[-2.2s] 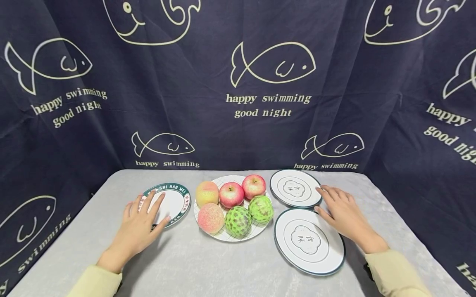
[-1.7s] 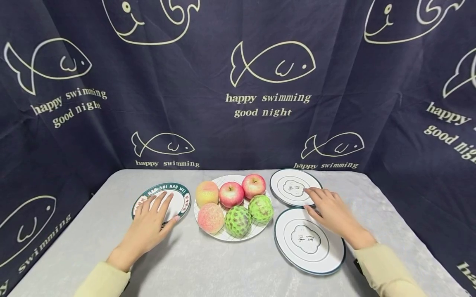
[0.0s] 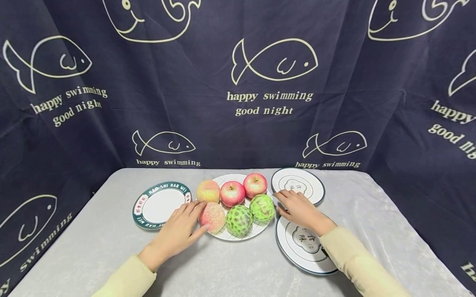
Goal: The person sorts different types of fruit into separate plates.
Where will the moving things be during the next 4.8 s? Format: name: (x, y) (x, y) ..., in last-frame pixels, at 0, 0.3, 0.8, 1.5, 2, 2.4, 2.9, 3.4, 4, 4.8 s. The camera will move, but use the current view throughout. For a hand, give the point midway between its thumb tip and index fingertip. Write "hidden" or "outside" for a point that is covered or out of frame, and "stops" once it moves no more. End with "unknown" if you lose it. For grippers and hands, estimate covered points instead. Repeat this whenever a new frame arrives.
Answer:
pink speckled peach: (212, 217) (212, 217) (212, 217) (212, 217) (213, 217) (214, 216) (213, 216) (209, 214) (196, 205) (174, 200)
left hand: (212, 215) (215, 215) (217, 216) (218, 217) (218, 217) (219, 217) (219, 217) (214, 214) (201, 205) (179, 200)

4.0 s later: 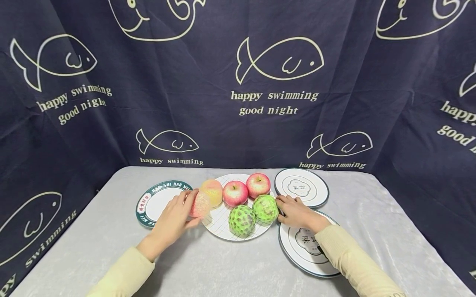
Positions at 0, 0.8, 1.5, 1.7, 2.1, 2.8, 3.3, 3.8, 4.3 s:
pink speckled peach: (199, 205) (177, 199) (161, 198) (158, 199) (154, 200) (152, 202) stops
left hand: (204, 204) (182, 199) (164, 197) (160, 197) (156, 197) (154, 200) (155, 200) (163, 196) (180, 195)

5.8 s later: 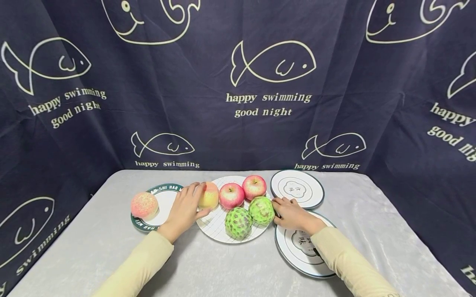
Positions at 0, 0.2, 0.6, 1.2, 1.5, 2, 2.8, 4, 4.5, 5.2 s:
yellow peach: (208, 196) (208, 196) (208, 196) (209, 196) (209, 196) (208, 196) (201, 195) (178, 194) (176, 196) (175, 198)
left hand: (212, 198) (214, 196) (214, 195) (214, 196) (215, 196) (214, 196) (206, 195) (183, 194) (180, 197) (180, 200)

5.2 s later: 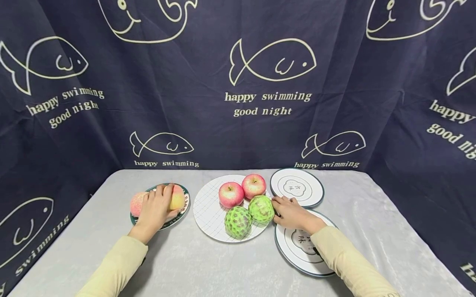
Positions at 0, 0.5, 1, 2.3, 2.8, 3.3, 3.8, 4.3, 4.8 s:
left hand: (179, 199) (178, 199) (178, 199) (198, 199) (205, 208) (205, 216) stops
right hand: (276, 210) (276, 210) (276, 209) (275, 201) (273, 192) (266, 186) (260, 183) (255, 182) (253, 183)

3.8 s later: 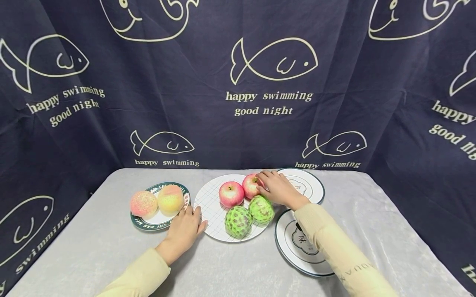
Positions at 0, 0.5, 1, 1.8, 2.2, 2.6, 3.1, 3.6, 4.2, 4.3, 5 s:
red apple: (253, 186) (253, 186) (253, 186) (252, 186) (252, 185) (253, 185) (257, 181) (265, 179) (278, 178) (282, 178) (300, 180)
right hand: (260, 183) (255, 181) (253, 183) (253, 184) (253, 185) (254, 184) (258, 182) (266, 179) (281, 177) (284, 177) (303, 177)

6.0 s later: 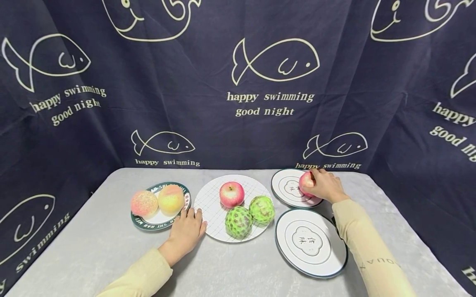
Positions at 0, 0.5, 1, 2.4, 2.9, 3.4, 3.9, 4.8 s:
right hand: (313, 179) (313, 179) (313, 178) (283, 181) (271, 185) (261, 186) (249, 188) (232, 193)

